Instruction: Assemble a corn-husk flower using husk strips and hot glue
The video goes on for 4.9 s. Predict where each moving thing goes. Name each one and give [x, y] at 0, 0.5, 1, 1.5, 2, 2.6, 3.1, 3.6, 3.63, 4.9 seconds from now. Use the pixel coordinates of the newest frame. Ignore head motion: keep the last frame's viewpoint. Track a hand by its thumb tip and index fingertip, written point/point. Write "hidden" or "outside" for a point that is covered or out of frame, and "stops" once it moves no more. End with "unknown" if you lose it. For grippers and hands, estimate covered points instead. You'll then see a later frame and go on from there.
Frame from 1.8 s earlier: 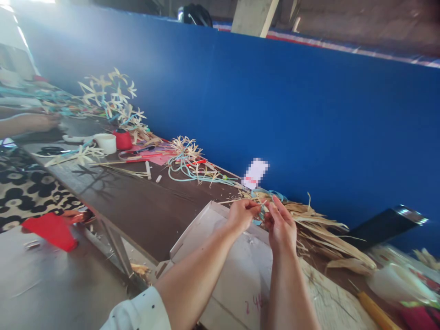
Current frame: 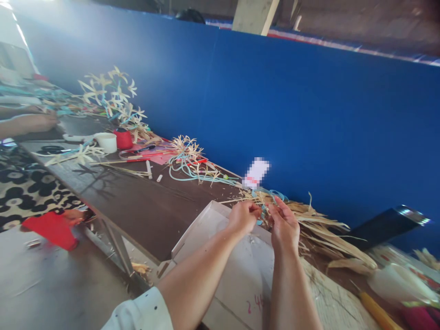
left hand: [260, 211]/[260, 213] [261, 211]/[260, 212] [258, 205]/[258, 207] [259, 207]/[260, 208] [261, 209]/[261, 212] [259, 210]/[263, 212] [258, 211]/[261, 211] [261, 210]/[262, 204] [261, 210]/[262, 204] [260, 213]/[256, 215]
right hand: [271, 205]/[276, 196] [270, 204]/[276, 197] [279, 209]/[296, 210] [269, 205]/[277, 197] [265, 205]/[273, 198] [265, 206]/[273, 199] [264, 205]/[274, 200] [272, 206]/[279, 200] [273, 206]/[280, 201] [262, 208]/[265, 200]

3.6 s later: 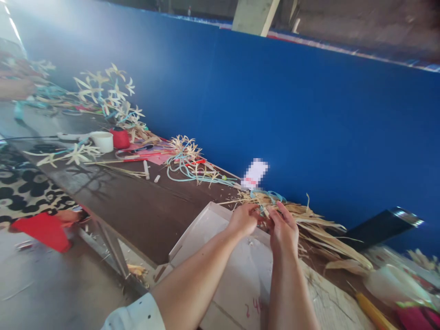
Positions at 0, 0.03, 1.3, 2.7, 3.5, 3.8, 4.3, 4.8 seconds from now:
left hand: [260, 212]/[260, 205] [259, 211]/[261, 206] [258, 215]/[254, 216] stops
right hand: [270, 207]/[278, 202] [272, 208]/[279, 203] [261, 209]/[263, 201] [270, 207]/[271, 210] [267, 210]/[269, 205] [267, 209]/[268, 205] [267, 209]/[268, 208] [273, 206]/[270, 206]

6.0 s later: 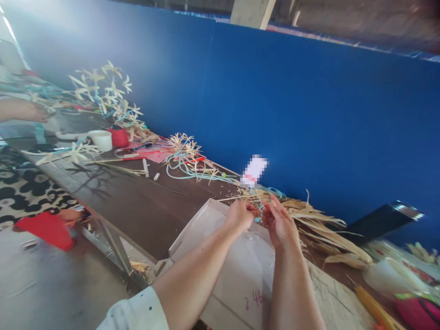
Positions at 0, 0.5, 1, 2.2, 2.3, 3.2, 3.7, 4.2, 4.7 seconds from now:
left hand: [261, 212]/[257, 213] [262, 214]/[259, 215] [260, 213]/[258, 215] [262, 212]/[261, 217] [262, 212]/[262, 218] [264, 215]/[264, 219] stops

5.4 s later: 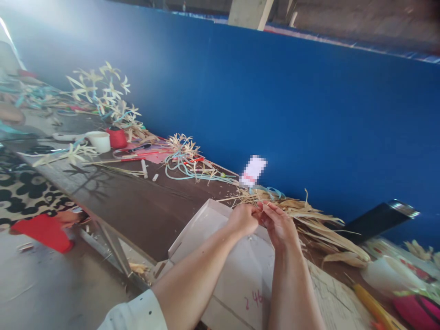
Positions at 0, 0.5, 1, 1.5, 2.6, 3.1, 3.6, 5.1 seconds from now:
left hand: [259, 215]/[262, 222] [259, 214]/[262, 222] [258, 212]/[260, 217] [251, 202]/[255, 207] [253, 204]/[256, 208] stops
right hand: [264, 205]/[264, 202] [265, 205]/[265, 203] [266, 202]/[265, 197] [283, 201]/[277, 204] [277, 206]/[279, 203] [280, 210]/[279, 208] [281, 211]/[280, 209] [276, 213]/[281, 205]

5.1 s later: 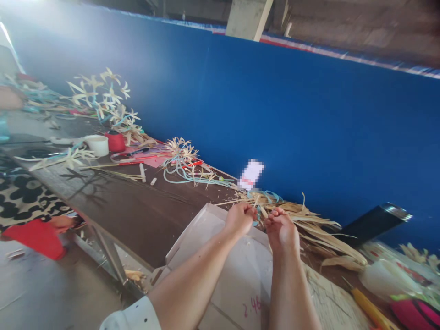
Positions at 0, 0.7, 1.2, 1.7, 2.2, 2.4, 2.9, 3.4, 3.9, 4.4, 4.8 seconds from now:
small pale corn-husk strip: [257, 206] [259, 207] [259, 207] [258, 207] [259, 207] [259, 207] [259, 211] [261, 212] [261, 215] stops
left hand: [253, 208]/[257, 214] [254, 210]/[257, 215] [254, 209]/[258, 215] [254, 210]/[258, 215] [254, 210]/[258, 215] [254, 209]/[258, 216] [256, 211]/[258, 218] [259, 216]/[260, 224] stops
right hand: [274, 217]/[278, 209] [279, 217]/[281, 212] [281, 214]/[284, 212] [279, 214]/[280, 207] [278, 212]/[282, 208] [277, 211]/[282, 207] [271, 204]/[269, 200] [265, 207]/[264, 206] stops

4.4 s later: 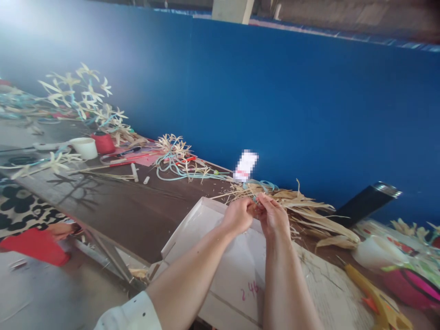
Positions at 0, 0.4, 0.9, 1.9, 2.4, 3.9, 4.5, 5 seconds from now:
small pale corn-husk strip: [256, 203] [257, 204] [255, 203] [254, 199] [248, 190] [244, 189] stops
left hand: [254, 205]/[255, 212] [254, 207]/[256, 212] [251, 208]/[253, 213] [256, 205]/[254, 207] [246, 193]/[246, 196] [241, 190]/[242, 193] stops
right hand: [260, 195]/[261, 197] [260, 195]/[260, 196] [258, 196]/[258, 197] [257, 195]/[256, 197] [264, 195]/[264, 193] [252, 197]/[253, 196] [243, 225]/[239, 220] [244, 224]/[237, 222]

